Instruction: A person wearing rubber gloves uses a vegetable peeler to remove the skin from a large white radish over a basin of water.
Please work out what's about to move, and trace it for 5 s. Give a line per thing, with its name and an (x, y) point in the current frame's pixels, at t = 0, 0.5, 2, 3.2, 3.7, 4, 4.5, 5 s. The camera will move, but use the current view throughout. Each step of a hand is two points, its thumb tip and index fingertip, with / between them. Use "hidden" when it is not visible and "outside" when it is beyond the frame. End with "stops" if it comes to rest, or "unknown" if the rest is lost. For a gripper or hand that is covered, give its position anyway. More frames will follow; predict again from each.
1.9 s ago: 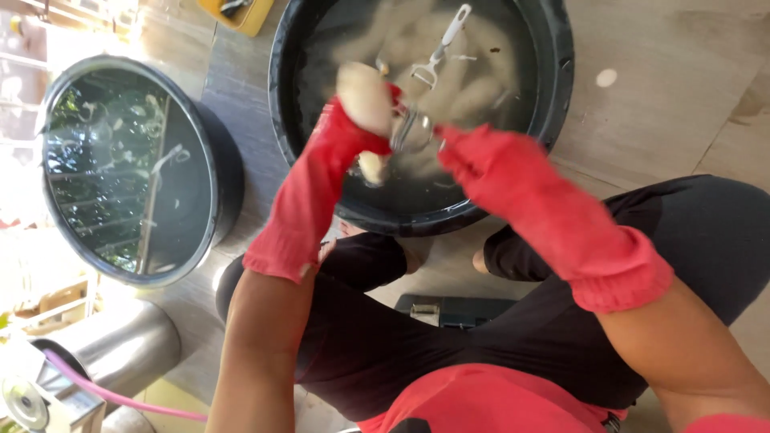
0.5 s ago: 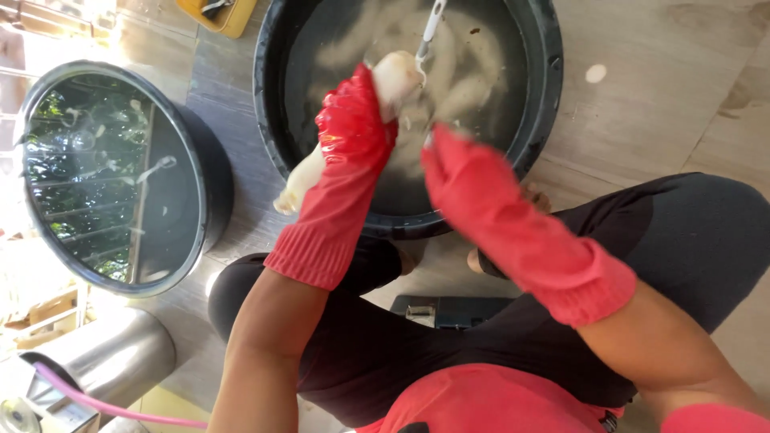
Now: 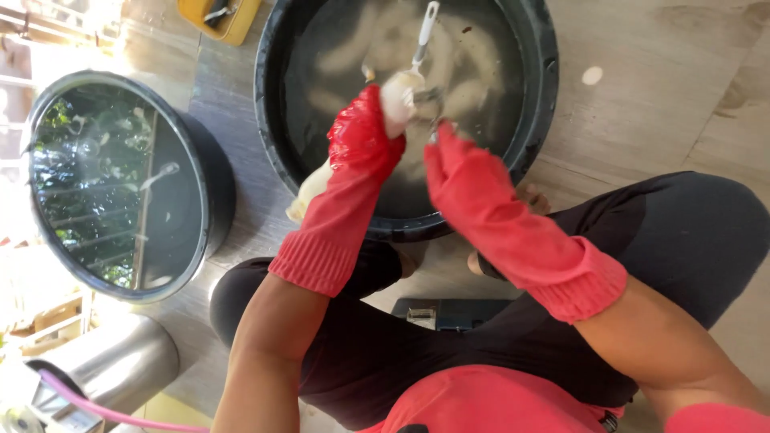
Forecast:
large white radish: (360, 141) (385, 86) (327, 117) (375, 146) (397, 151) (388, 151) (397, 145) (405, 149)
metal vegetable peeler: (432, 113) (421, 124) (447, 131) hidden hidden (468, 147) stops
white plastic vegetable peeler: (423, 41) (423, 41) (423, 41) (421, 148) (420, 174) (405, 165) (408, 170) (409, 154)
left hand: (400, 131)/(375, 98) (408, 118)/(370, 79) (341, 84)/(313, 56) (399, 155)/(366, 124) (426, 165)/(396, 132) (421, 167)/(395, 130) (427, 164)/(397, 128) (432, 163)/(400, 127)
right hand: (428, 154)/(438, 132) (427, 149)/(429, 141) (457, 143)/(474, 149) (421, 159)/(431, 130) (430, 183)/(428, 168) (415, 181)/(419, 160) (424, 177)/(427, 152) (430, 171)/(435, 143)

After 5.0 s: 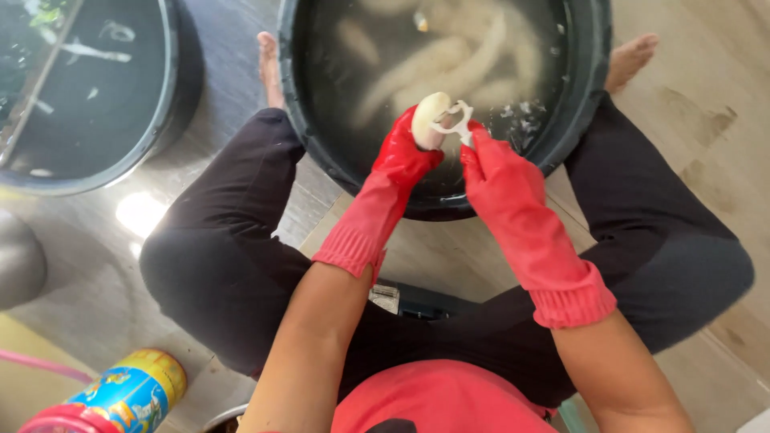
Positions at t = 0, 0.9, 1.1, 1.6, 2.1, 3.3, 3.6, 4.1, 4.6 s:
large white radish: (430, 123) (427, 127) (426, 129) (417, 118) (432, 105) (369, 59) (352, 67) (345, 64) (343, 72)
white plastic vegetable peeler: (461, 127) (469, 134) (468, 143) (472, 115) (492, 100) (452, 138) (456, 146) (456, 163) (475, 148)
left hand: (451, 146)/(432, 98) (443, 163)/(434, 111) (439, 160)/(429, 111) (441, 143)/(414, 102) (437, 108)/(424, 68) (329, 19)/(350, 11) (293, 24)/(349, 22) (275, 22)/(329, 12) (272, 32)/(327, 21)
right hand: (465, 153)/(473, 127) (462, 159)/(469, 137) (459, 167)/(467, 143) (460, 138)/(465, 113) (482, 124)/(479, 92) (454, 167)/(457, 131) (459, 177)/(456, 141) (463, 187)/(453, 151) (468, 174)/(473, 145)

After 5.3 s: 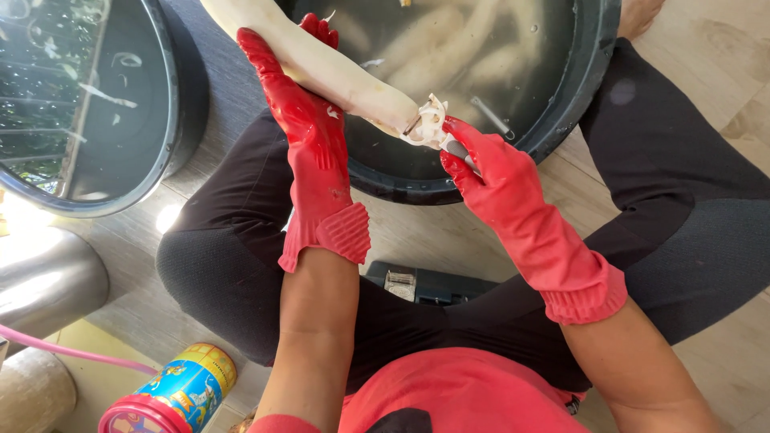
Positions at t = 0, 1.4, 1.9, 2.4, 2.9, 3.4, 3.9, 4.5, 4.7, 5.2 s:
large white radish: (320, 67) (367, 86) (370, 86) (386, 92) (385, 80) (323, 72) (339, 67) (399, 88) (406, 100) (409, 65)
white plastic vegetable peeler: (438, 133) (477, 114) (483, 122) (413, 43) (420, 54) (434, 141) (478, 122) (457, 125) (453, 127) outside
left hand: (238, 42)/(312, 22) (351, 46)/(372, 16) (363, 50)/(377, 32) (351, 45)/(388, 38) (357, 34)/(369, 14) (281, 20)/(279, 20) (313, 15)/(312, 27) (428, 88)/(393, 87) (432, 92)/(409, 84) (445, 93)/(420, 54)
right hand: (450, 158)/(451, 126) (478, 118)/(445, 120) (484, 130)/(453, 124) (433, 92)/(429, 46) (433, 94)/(434, 44) (456, 175)/(450, 132) (492, 161)/(487, 125) (463, 138)/(465, 135) (463, 132)/(463, 131) (477, 18)/outside

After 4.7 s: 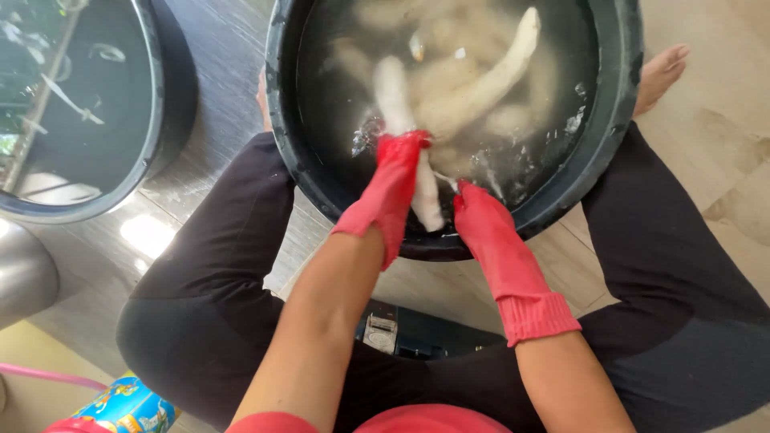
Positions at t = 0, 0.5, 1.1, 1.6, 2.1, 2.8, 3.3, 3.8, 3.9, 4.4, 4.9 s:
large white radish: (405, 138) (418, 135) (428, 121) (450, 114) (428, 130) (416, 139) (384, 133) (398, 135) (402, 135) (423, 133) (422, 112)
white plastic vegetable peeler: (451, 183) (499, 79) (468, 142) (487, 107) (474, 131) (496, 111) (488, 151) (491, 129) (492, 119) (465, 163) (466, 135)
left hand: (433, 136)/(410, 122) (453, 172)/(431, 122) (457, 159)/(430, 135) (460, 165)/(436, 150) (470, 144)/(445, 137) (438, 167)/(444, 126) (413, 141)/(366, 96) (408, 174)/(416, 141) (420, 177)/(425, 139) (442, 204)/(446, 165) (456, 175)/(442, 134)
right hand: (461, 192)/(460, 187) (501, 126)/(510, 78) (480, 178)/(487, 135) (472, 167)/(490, 131) (469, 171)/(481, 129) (482, 170)/(487, 125) (486, 178)/(496, 158) (499, 157)/(498, 137) (499, 152)/(497, 127) (474, 196)/(475, 168) (459, 187)/(461, 153)

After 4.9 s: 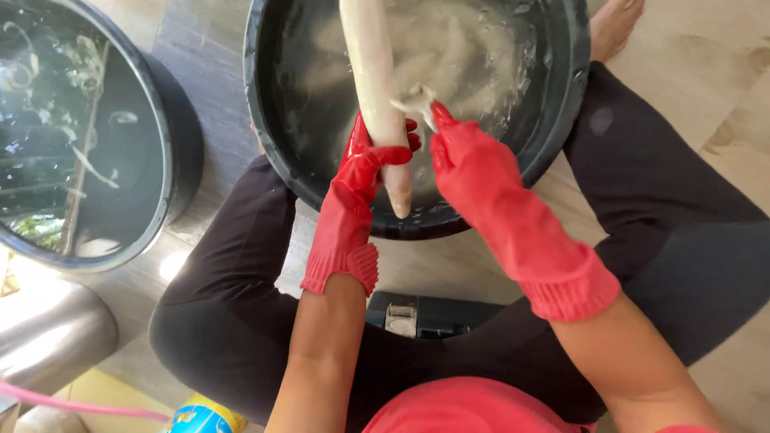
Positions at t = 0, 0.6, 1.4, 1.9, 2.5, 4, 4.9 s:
large white radish: (378, 96) (313, 96) (315, 96) (317, 105) (363, 134) (384, 134) (396, 124)
white plastic vegetable peeler: (422, 107) (404, 169) (403, 160) (406, 171) (434, 165) (433, 155) (471, 77)
left hand: (421, 145)/(405, 114) (324, 88)/(340, 91) (350, 108)/(318, 84) (341, 135)/(335, 69) (266, 95)/(265, 73) (393, 145)/(394, 145) (338, 155)/(342, 150)
right hand: (426, 156)/(425, 126) (427, 204)/(416, 170) (435, 195)/(429, 186) (435, 196)/(415, 164) (442, 171)/(443, 155) (439, 171)/(439, 163) (467, 116)/(468, 94)

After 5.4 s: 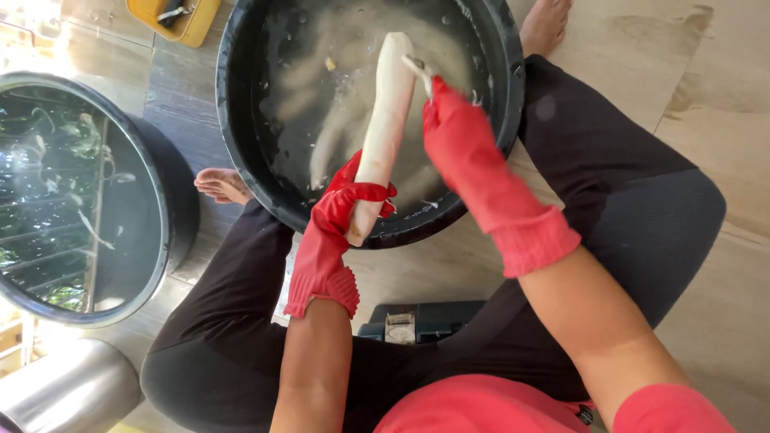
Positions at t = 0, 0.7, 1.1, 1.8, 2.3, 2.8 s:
large white radish: (384, 136) (359, 137) (344, 133) (359, 145) (379, 141) (211, 114)
white plastic vegetable peeler: (425, 76) (392, 147) (378, 175) (413, 132) (412, 158) (427, 149)
left hand: (377, 210)/(376, 209) (371, 186)/(370, 164) (357, 178)/(359, 158) (372, 177)/(361, 155) (368, 157)/(378, 152) (209, 197)/(183, 124)
right hand: (425, 116)/(428, 95) (411, 170)/(406, 154) (394, 195)/(397, 185) (412, 166)/(414, 152) (434, 168)/(434, 155) (440, 165)/(433, 154)

